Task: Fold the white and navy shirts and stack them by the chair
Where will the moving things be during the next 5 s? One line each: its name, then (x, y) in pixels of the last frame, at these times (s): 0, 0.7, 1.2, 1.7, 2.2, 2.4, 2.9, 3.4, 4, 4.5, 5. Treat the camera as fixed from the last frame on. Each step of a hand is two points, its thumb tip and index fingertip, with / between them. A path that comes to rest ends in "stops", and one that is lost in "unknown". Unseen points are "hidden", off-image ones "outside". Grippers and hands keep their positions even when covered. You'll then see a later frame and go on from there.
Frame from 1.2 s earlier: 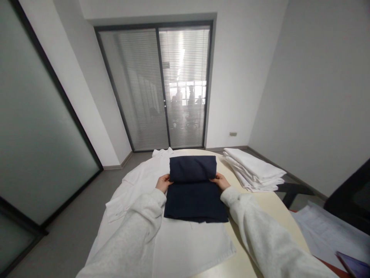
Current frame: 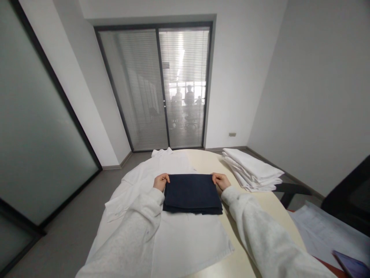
navy shirt: (192, 193) (189, 196) (189, 198) (191, 198) (193, 198) (194, 199) (195, 198) (196, 198) (196, 194) (229, 157) (250, 157)
left hand: (166, 182)/(169, 182) (184, 188)/(188, 181) (184, 199)/(189, 185) (188, 214)/(192, 185) (188, 216)/(192, 185) (187, 215)/(192, 185) (189, 204)/(193, 186) unknown
right hand: (214, 182)/(215, 184) (193, 191)/(189, 181) (195, 202)/(189, 186) (197, 212)/(191, 183) (197, 197)/(198, 178) (198, 193)/(202, 177) (202, 184)/(205, 178) (202, 186)/(201, 186) (206, 183)/(205, 181) (239, 155)/(238, 151) (262, 160)/(257, 154)

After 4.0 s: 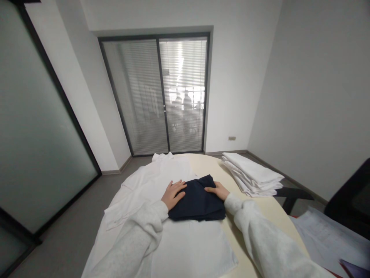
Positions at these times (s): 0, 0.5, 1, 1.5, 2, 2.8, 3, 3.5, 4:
navy shirt: (197, 199) (228, 162) (249, 161) (254, 165) stops
white shirt: (166, 224) (166, 224) (166, 224) (166, 224) (166, 224) (166, 224) (166, 224) (170, 213) (185, 213)
left hand: (184, 193)/(187, 186) (180, 187)/(183, 183) (180, 189)/(184, 184) (181, 190)/(183, 184) (182, 191)/(183, 186) (181, 192)/(184, 188) (181, 192)/(184, 189) (172, 187)/(170, 181) (192, 191)/(187, 181)
right hand: (206, 189)/(205, 186) (238, 160)/(238, 156) (262, 164)/(257, 158) (264, 166)/(274, 160) (235, 171)/(237, 160) (237, 177)/(235, 164) (238, 174)/(242, 161) (231, 172)/(236, 160) (194, 191)/(193, 181)

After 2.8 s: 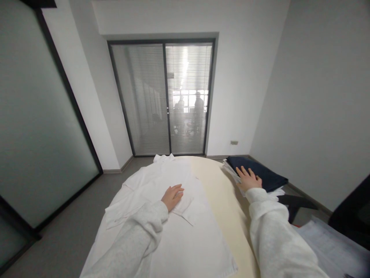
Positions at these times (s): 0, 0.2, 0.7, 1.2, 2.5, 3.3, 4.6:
white shirt: (172, 217) (172, 217) (170, 214) (185, 216) (184, 215) (181, 214) (179, 210)
left hand: (182, 194)/(184, 191) (182, 193)/(184, 191) (173, 189)/(170, 183) (192, 194)/(187, 183) unknown
right hand: (238, 182)/(237, 168) (239, 179)/(244, 165) (232, 176)/(237, 165) (194, 194)/(193, 184) (192, 192)/(195, 189) (172, 196)/(173, 187) unknown

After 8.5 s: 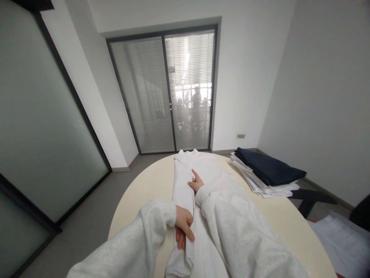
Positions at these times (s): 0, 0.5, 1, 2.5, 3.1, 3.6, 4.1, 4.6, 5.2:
white shirt: (195, 211) (194, 211) (194, 210) (194, 207) (193, 206) (194, 204) stops
left hand: (195, 245)/(184, 247) (198, 253)/(203, 261) (203, 258)/(208, 269) (184, 173)/(187, 167) (186, 171)/(188, 167) (177, 165)/(176, 160) (175, 161)/(176, 158) (177, 160)/(177, 155) (191, 167)/(188, 161)
right hand: (187, 183)/(189, 171) (192, 186)/(187, 181) (191, 193)/(180, 184) (187, 194)/(177, 190) (187, 195)/(177, 191) (184, 195)/(180, 184) stops

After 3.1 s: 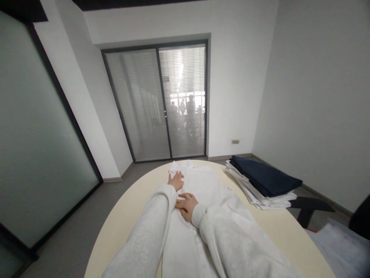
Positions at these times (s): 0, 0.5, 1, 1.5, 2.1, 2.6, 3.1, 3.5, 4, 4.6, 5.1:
white shirt: (189, 223) (190, 220) (190, 217) (190, 215) (190, 217) (190, 216) (185, 220) (185, 222) (189, 226) (190, 224) (191, 221)
left hand: (181, 182)/(183, 177) (171, 175)/(170, 170) (169, 171)/(170, 168) (171, 170)/(171, 164) (186, 177)/(183, 171) (189, 183)/(184, 176) (183, 185)/(182, 180) (180, 183)/(182, 179) (178, 187)/(178, 181) unknown
right hand: (182, 211)/(170, 206) (178, 211)/(174, 198) (177, 211)/(174, 198) (177, 211)/(174, 198) (177, 211)/(172, 197) (177, 210)/(172, 197) (173, 206)/(169, 195) (171, 205)/(168, 194) (178, 225)/(173, 210) (189, 207)/(184, 199) (214, 186)/(220, 181)

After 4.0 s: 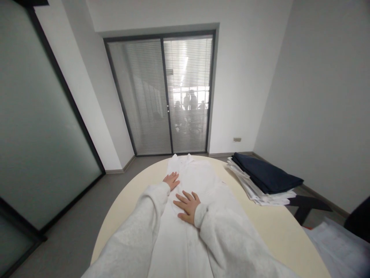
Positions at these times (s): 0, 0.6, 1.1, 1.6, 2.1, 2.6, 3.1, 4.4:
right hand: (178, 216)/(174, 202) (190, 199)/(185, 193) (215, 182)/(221, 177) (210, 177)/(211, 176) (192, 189)/(190, 189) (201, 196)/(197, 190) unknown

